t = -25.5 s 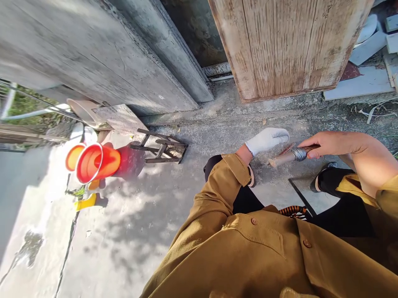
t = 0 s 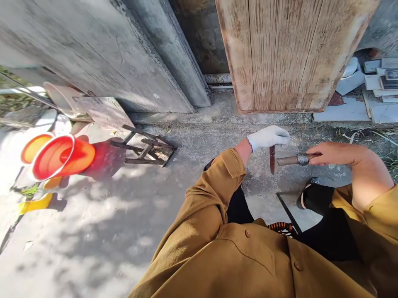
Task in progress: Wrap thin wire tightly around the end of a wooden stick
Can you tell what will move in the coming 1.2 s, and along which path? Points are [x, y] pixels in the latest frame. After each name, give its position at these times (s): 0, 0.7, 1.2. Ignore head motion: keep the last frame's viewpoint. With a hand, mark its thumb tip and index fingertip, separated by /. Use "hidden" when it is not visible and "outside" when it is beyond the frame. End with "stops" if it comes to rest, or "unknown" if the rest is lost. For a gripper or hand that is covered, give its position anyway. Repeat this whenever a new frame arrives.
bent wooden stick wrapped with wire: [303, 159] [315, 139] [298, 133]
thin reddish-brown rod: [272, 158] [290, 149] [293, 144]
left hand: [290, 144]/[285, 146] [274, 132]/[282, 128] [293, 148]/[299, 138]
right hand: [307, 165]/[311, 166] [311, 146]/[313, 150] [297, 140]/[301, 146]

